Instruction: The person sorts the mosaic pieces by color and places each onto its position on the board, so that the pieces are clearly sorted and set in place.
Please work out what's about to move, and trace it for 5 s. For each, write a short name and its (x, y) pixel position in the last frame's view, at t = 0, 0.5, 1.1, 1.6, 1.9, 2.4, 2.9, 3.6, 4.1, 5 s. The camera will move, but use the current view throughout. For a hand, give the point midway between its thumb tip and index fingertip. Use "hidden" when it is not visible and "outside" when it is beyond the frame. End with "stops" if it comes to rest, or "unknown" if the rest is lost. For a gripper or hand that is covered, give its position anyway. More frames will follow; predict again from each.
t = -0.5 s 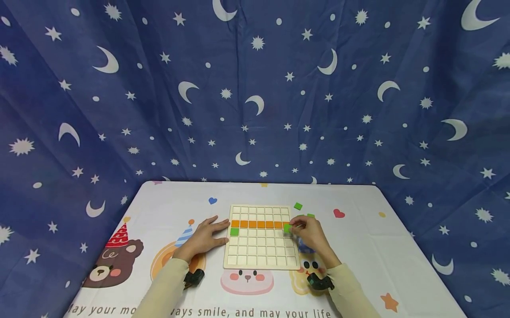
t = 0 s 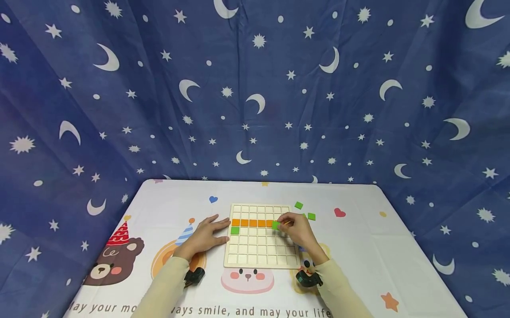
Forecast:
green square mosaic tile: (276, 226) (262, 226) (251, 228) (245, 228) stops
right hand: (277, 225) (265, 225) (253, 225) (247, 225) (246, 226) (245, 228) (245, 229) (247, 226) (256, 224) (281, 222)

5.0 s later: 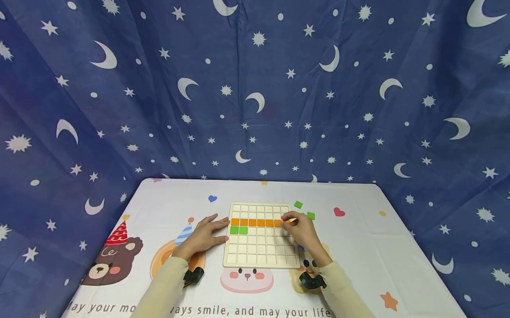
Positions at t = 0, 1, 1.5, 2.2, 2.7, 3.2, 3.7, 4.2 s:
green square mosaic tile: (297, 224) (297, 224) (297, 224) (298, 223) (299, 223) (296, 223) (287, 223) (275, 223)
right hand: (280, 222) (299, 219) (300, 221) (299, 223) (301, 223) (297, 221) (289, 222) (277, 222)

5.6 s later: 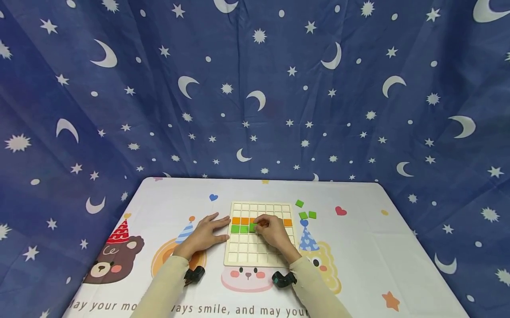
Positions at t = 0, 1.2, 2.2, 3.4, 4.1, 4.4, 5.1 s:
right hand: (253, 225) (254, 227) (267, 219) (306, 211) (313, 211) stops

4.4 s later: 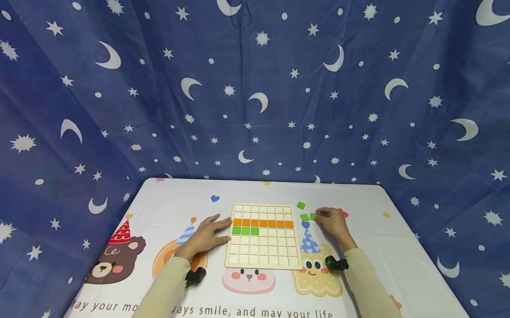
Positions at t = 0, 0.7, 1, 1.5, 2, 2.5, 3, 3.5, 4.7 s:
green square mosaic tile: (313, 216) (314, 216) (313, 217) (307, 218) (298, 220) (288, 221) (276, 224) (268, 228) (264, 230)
right hand: (316, 214) (316, 217) (316, 217) (311, 216) (300, 218) (289, 220) (277, 223) (270, 226) (264, 227)

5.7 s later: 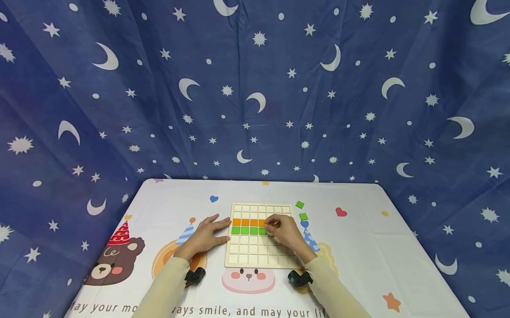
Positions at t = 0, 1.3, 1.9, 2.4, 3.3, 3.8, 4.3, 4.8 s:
green square mosaic tile: (304, 216) (304, 216) (304, 216) (304, 216) (304, 217) (303, 217) (298, 219) (287, 219)
right hand: (264, 226) (296, 215) (301, 215) (304, 214) (305, 216) (305, 216) (299, 216) (288, 218)

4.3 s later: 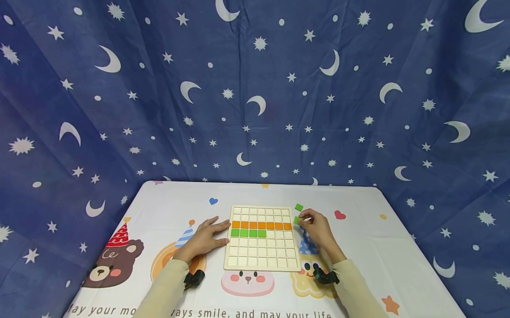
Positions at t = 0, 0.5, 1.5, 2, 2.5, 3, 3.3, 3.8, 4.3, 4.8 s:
green square mosaic tile: (297, 221) (287, 221) (272, 229) (270, 232) stops
right hand: (298, 218) (288, 220) (272, 227) (271, 230) (271, 231) (271, 231) (270, 229) (280, 219) (288, 212) (296, 207)

